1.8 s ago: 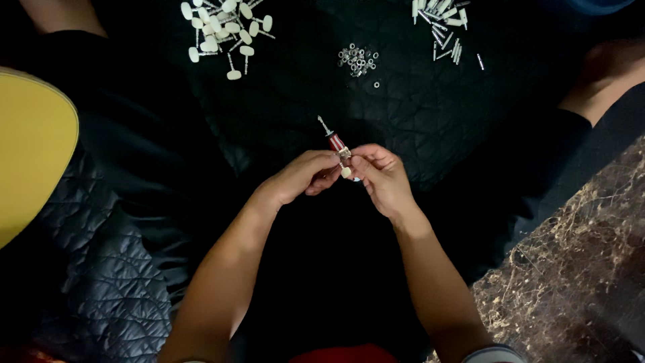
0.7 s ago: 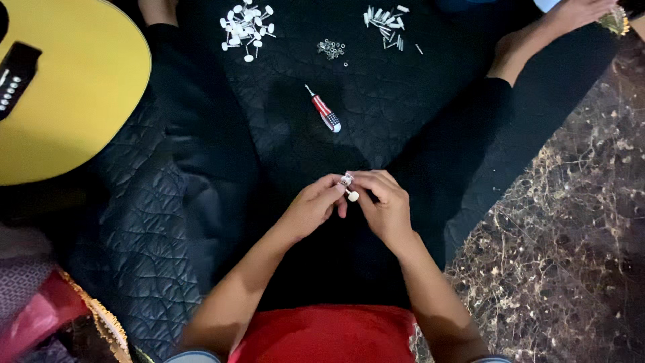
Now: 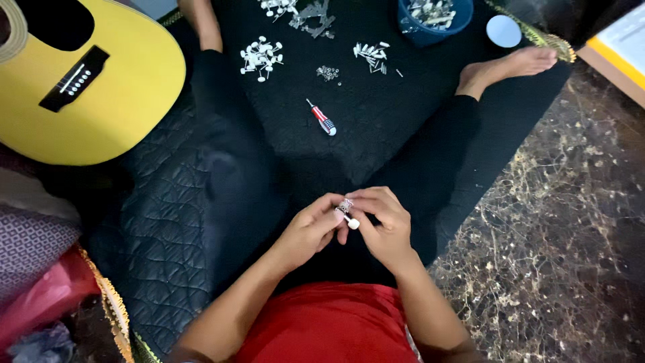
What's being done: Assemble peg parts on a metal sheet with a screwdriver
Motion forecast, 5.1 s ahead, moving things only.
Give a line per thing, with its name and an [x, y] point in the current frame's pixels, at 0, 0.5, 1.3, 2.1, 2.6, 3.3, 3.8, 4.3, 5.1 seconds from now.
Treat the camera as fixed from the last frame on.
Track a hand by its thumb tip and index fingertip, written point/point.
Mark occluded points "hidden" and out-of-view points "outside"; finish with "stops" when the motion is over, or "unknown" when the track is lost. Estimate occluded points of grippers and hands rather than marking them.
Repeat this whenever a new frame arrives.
metal tuner plate with white-knobbed peg: [345, 207] [355, 259] [349, 211] [282, 57] [300, 61] [296, 65] [300, 61] [305, 66] [303, 66]
small metal gear ring: [340, 84] [340, 84] [340, 84] [340, 84] [338, 85] [343, 91] [320, 44] [302, 51] hidden
left hand: [340, 214]/[354, 203] [354, 265]/[371, 252] [351, 215]/[366, 208] [281, 59]/[288, 60] [298, 63]/[304, 61] [295, 67]/[300, 65] [299, 65]/[299, 58] [304, 70]/[303, 61] [306, 73]/[306, 70]
right hand: [348, 205]/[347, 203] [366, 258]/[360, 257] [360, 213]/[356, 205] [346, 76]/[344, 73] [340, 90]/[338, 89] [343, 91]/[343, 88] [322, 47]/[325, 47] [305, 57]/[304, 53] [304, 60]/[298, 54]

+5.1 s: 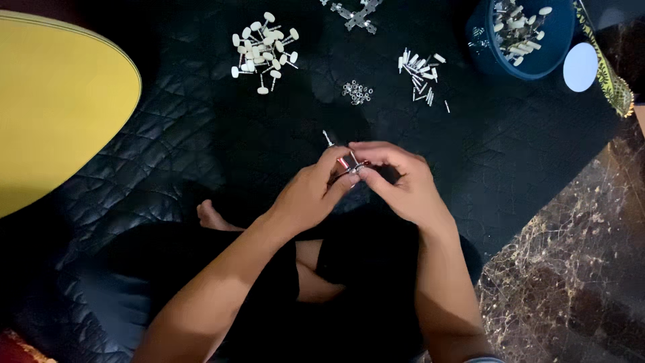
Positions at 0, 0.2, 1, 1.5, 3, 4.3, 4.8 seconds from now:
metal tuner plate with white-knobbed peg: [354, 167] [353, 171] [354, 164] [352, 159] [344, 148] [355, 167] [355, 171]
left hand: [355, 179]/[352, 157] [353, 184]/[351, 161] [355, 173]/[358, 154] [350, 171]/[355, 155] [339, 158]/[345, 141] [352, 175]/[358, 159] [351, 177]/[357, 161]
right hand: [359, 168]/[352, 155] [357, 173]/[354, 167] [359, 165]/[359, 158] [370, 149]/[367, 134] [370, 177]/[371, 170] [359, 173]/[362, 167] [357, 176]/[356, 172]

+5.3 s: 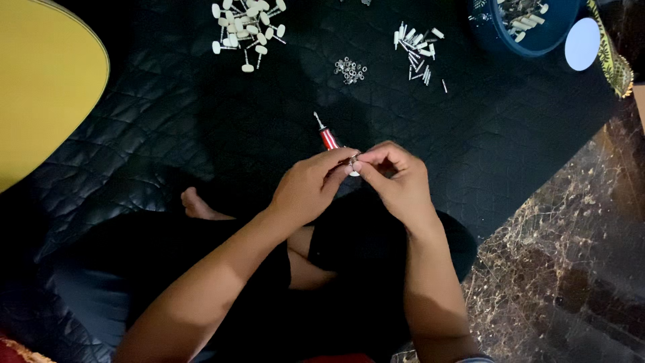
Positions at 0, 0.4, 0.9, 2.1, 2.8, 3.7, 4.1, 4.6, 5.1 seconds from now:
metal tuner plate with white-knobbed peg: [352, 161] [348, 158] [342, 145] [322, 124] [324, 126] [321, 152] [316, 157] stops
stars-and-stripes screwdriver: [329, 139] [329, 139] [328, 138] [355, 160] [357, 161] [342, 160] [318, 164] [325, 162] [325, 161]
left hand: [347, 166]/[357, 151] [346, 165]/[352, 150] [338, 153]/[344, 136] [317, 131]/[322, 115] [318, 134]/[325, 118] [320, 157]/[323, 147] [311, 163]/[317, 156] stops
right hand: [354, 166]/[358, 160] [348, 163]/[352, 156] [327, 155]/[334, 143] [356, 170]/[358, 152] [358, 171]/[363, 152] [346, 170]/[344, 155] [328, 173]/[318, 161] [329, 160]/[331, 152] [332, 170]/[329, 149]

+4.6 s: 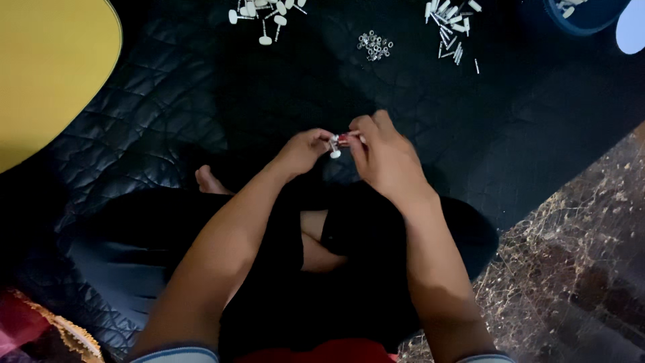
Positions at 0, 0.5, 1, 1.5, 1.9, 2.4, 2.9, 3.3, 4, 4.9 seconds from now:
right hand: [348, 139]/[351, 131] [351, 149]/[349, 127] [346, 142]/[350, 131] [348, 141]/[342, 120] [348, 143]/[350, 126] [354, 146]/[347, 117] [351, 143]/[357, 131] [354, 146]/[362, 129] [349, 147]/[361, 134] [345, 149]/[345, 134]

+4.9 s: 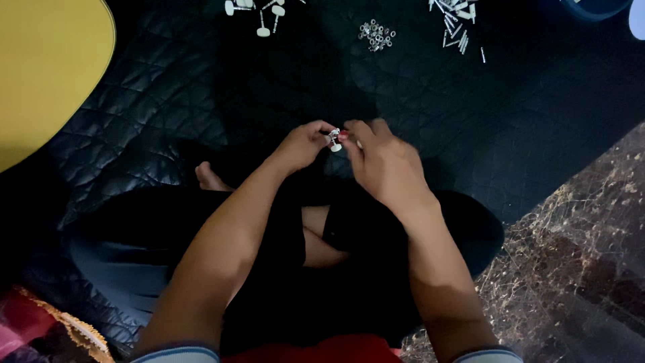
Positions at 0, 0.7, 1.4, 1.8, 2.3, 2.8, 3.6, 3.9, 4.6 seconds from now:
metal tuner plate with white-knobbed peg: [334, 135] [333, 135] [333, 137] [332, 139] [334, 139] [333, 140] [333, 137] [333, 137] [333, 97]
stars-and-stripes screwdriver: [346, 135] [346, 141] [341, 143] [345, 146] [348, 148] [353, 152] [352, 149] [351, 149] [366, 121]
left hand: [328, 141]/[338, 133] [327, 140]/[337, 131] [323, 142]/[330, 145] [322, 140]/[331, 142] [326, 146]/[330, 149] [327, 143]/[331, 150] [327, 141]/[328, 148] [328, 142]/[329, 148] [325, 109]/[341, 117]
right hand: [346, 143]/[345, 127] [345, 153]/[354, 144] [351, 156]/[354, 154] [351, 160]/[359, 153] [353, 165]/[353, 152] [353, 165]/[353, 151] [352, 160]/[356, 149] [352, 158]/[357, 150] [369, 144]/[369, 117]

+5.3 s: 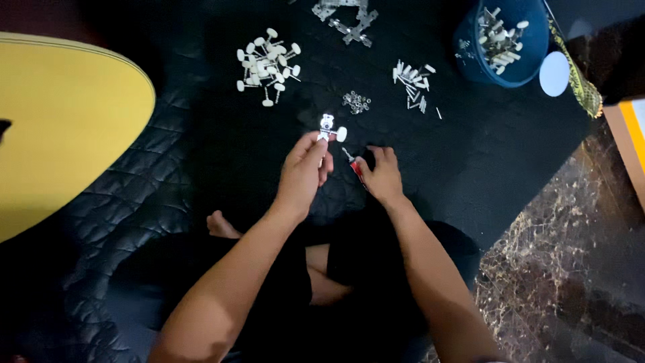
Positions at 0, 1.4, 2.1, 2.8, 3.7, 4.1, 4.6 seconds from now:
metal tuner plate with white-knobbed peg: [326, 128] [324, 119] [310, 104] [375, 161] [368, 169] [353, 146] [323, 117]
tuning peg with white knob: hidden hidden hidden [371, 177] [358, 183] [345, 167] [327, 143]
left hand: [320, 143]/[333, 138] [323, 139]/[335, 132] [310, 129]/[317, 115] [360, 171]/[369, 160] [360, 174]/[365, 174] [341, 155]/[346, 152] [316, 131]/[325, 130]
right hand: [360, 157]/[369, 148] [312, 147]/[310, 131] [313, 136]/[311, 131] [372, 182]/[377, 171] [356, 183]/[363, 181] [357, 168]/[350, 162] [335, 181]/[340, 163]

